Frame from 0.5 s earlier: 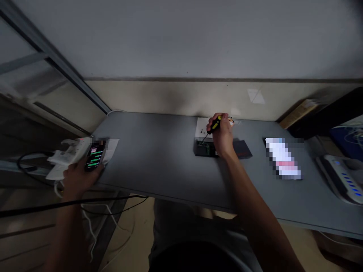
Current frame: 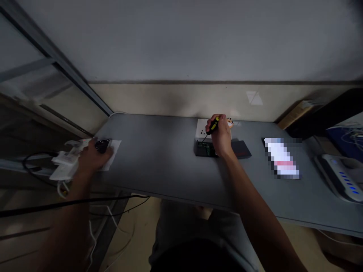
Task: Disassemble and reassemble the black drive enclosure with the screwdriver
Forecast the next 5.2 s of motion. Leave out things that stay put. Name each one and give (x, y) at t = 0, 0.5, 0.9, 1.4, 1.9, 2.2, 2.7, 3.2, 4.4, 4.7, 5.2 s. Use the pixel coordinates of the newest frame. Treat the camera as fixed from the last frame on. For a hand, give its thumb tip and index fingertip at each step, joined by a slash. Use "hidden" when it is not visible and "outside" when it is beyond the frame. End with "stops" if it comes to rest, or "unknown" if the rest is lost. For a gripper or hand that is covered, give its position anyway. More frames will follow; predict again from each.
black and yellow screwdriver: (213, 127) (212, 127) (210, 128) (213, 122) (214, 123) (213, 124) (212, 124) (211, 124) (215, 123) (214, 123) (218, 122)
right hand: (226, 112)/(210, 122) (225, 113)/(212, 123) (218, 115)/(214, 120) (224, 110)/(213, 120) (224, 110)/(213, 120) (223, 110)/(212, 121) (221, 112)/(210, 122) (221, 112)/(210, 123) (225, 110)/(213, 121) (224, 110)/(213, 121) (229, 109)/(217, 121)

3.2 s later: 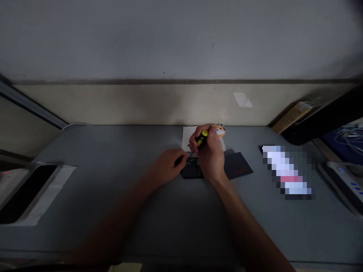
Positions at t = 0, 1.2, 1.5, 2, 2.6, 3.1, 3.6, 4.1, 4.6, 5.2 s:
black and yellow screwdriver: (201, 140) (206, 137) (206, 138) (210, 135) (263, 128) (272, 131) (250, 156) (236, 171) (243, 172) (239, 175)
green circuit board: (193, 167) (193, 167) (193, 167) (193, 167) (193, 167) (201, 166) (204, 170) (209, 194) (209, 194) (212, 199)
black enclosure lid: (237, 165) (237, 165) (237, 165) (237, 165) (237, 165) (237, 165) (237, 165) (225, 165) stops
left hand: (186, 157)/(186, 162) (186, 156)/(187, 161) (185, 157)/(187, 162) (186, 158)/(190, 159) (201, 148)/(201, 151) (207, 168)/(205, 148) (209, 179)/(213, 156) (202, 177)/(203, 167) (186, 168)/(186, 168) (212, 211)/(212, 196)
right hand: (214, 123)/(199, 136) (219, 118)/(203, 134) (219, 119)/(203, 134) (226, 117)/(209, 133) (291, 113)/(258, 126) (298, 114)/(260, 128) (288, 155)/(256, 160) (229, 169)/(228, 161) (234, 168)/(232, 165) (227, 170)/(228, 164)

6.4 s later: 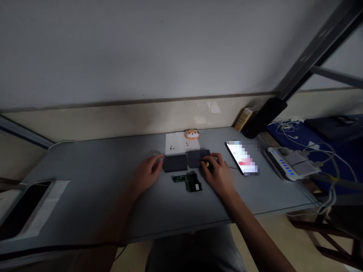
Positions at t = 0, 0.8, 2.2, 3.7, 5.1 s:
black and yellow screwdriver: (209, 164) (216, 164) (221, 166) (215, 167) (210, 170)
left hand: (161, 161)/(164, 157) (161, 161)/(165, 155) (164, 165)/(168, 158) (173, 168)/(179, 167) (169, 170)/(170, 160)
right hand: (203, 162)/(202, 159) (209, 163)/(208, 165) (213, 161)/(210, 162) (209, 163)/(203, 160) (203, 165)/(199, 163)

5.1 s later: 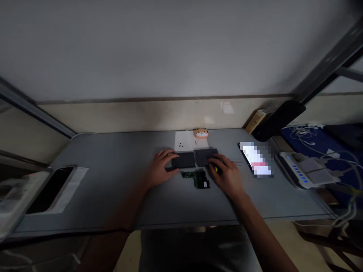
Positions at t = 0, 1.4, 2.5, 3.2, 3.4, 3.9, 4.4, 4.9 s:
black and yellow screwdriver: (218, 169) (220, 169) (220, 169) (220, 169) (220, 169) (221, 170) (210, 188) (202, 161)
green circuit board: (197, 178) (197, 178) (197, 178) (197, 178) (197, 178) (197, 178) (196, 178) (187, 159)
left hand: (177, 166)/(179, 157) (176, 166)/(179, 157) (177, 167)/(179, 155) (177, 166)/(178, 154) (177, 167)/(178, 154) (177, 167)/(178, 154) (177, 169)/(178, 154) (178, 169)/(177, 149)
right hand: (211, 164)/(207, 162) (215, 165)/(209, 158) (213, 166)/(208, 160) (214, 166)/(208, 160) (214, 166)/(208, 160) (214, 164)/(209, 160) (200, 188)/(198, 182) (196, 164)/(192, 159)

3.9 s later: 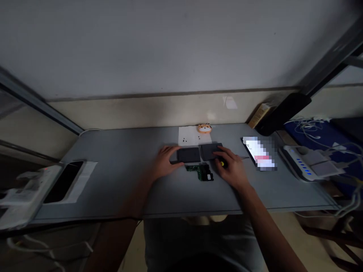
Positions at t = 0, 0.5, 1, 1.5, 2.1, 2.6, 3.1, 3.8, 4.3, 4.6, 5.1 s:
black and yellow screwdriver: (224, 163) (214, 180) (205, 154) (201, 157) (232, 146) (214, 142) (216, 141) (223, 140) (221, 142) (220, 140) (216, 130)
green circuit board: (202, 172) (200, 171) (190, 152) (188, 155) (191, 155) (193, 155) stops
left hand: (181, 161)/(181, 148) (181, 163)/(182, 148) (181, 163)/(180, 144) (181, 164)/(181, 143) (186, 160)/(188, 145) (194, 161)/(197, 147) (194, 161)/(197, 147) (192, 154)/(193, 146) (190, 150)/(191, 150) (191, 151)/(193, 152) (194, 158)/(195, 144)
right hand: (217, 158)/(212, 154) (203, 181)/(201, 175) (199, 158)/(195, 152) (194, 160)/(191, 155) (237, 135)/(223, 135) (209, 136)/(207, 142) (213, 132)/(210, 140) (228, 124)/(216, 140) (220, 127)/(212, 143) (218, 130)/(214, 134) (210, 122)/(211, 127)

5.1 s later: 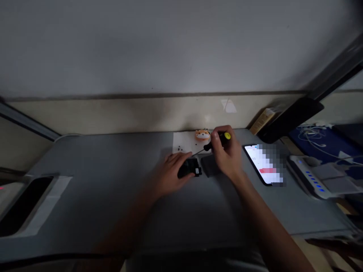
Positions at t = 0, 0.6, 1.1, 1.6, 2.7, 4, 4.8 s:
black and yellow screwdriver: (218, 141) (211, 152) (212, 151) (211, 154) (210, 148) (212, 148) (208, 148)
left hand: (191, 170)/(192, 153) (191, 174)/(191, 155) (191, 174)/(191, 157) (191, 174)/(191, 160) (193, 172)/(192, 166) stops
right hand: (211, 132)/(211, 136) (202, 145)/(205, 149) (205, 141)/(207, 147) (202, 145)/(205, 150) (210, 138)/(207, 143) (223, 131)/(210, 142) (216, 134)/(208, 141)

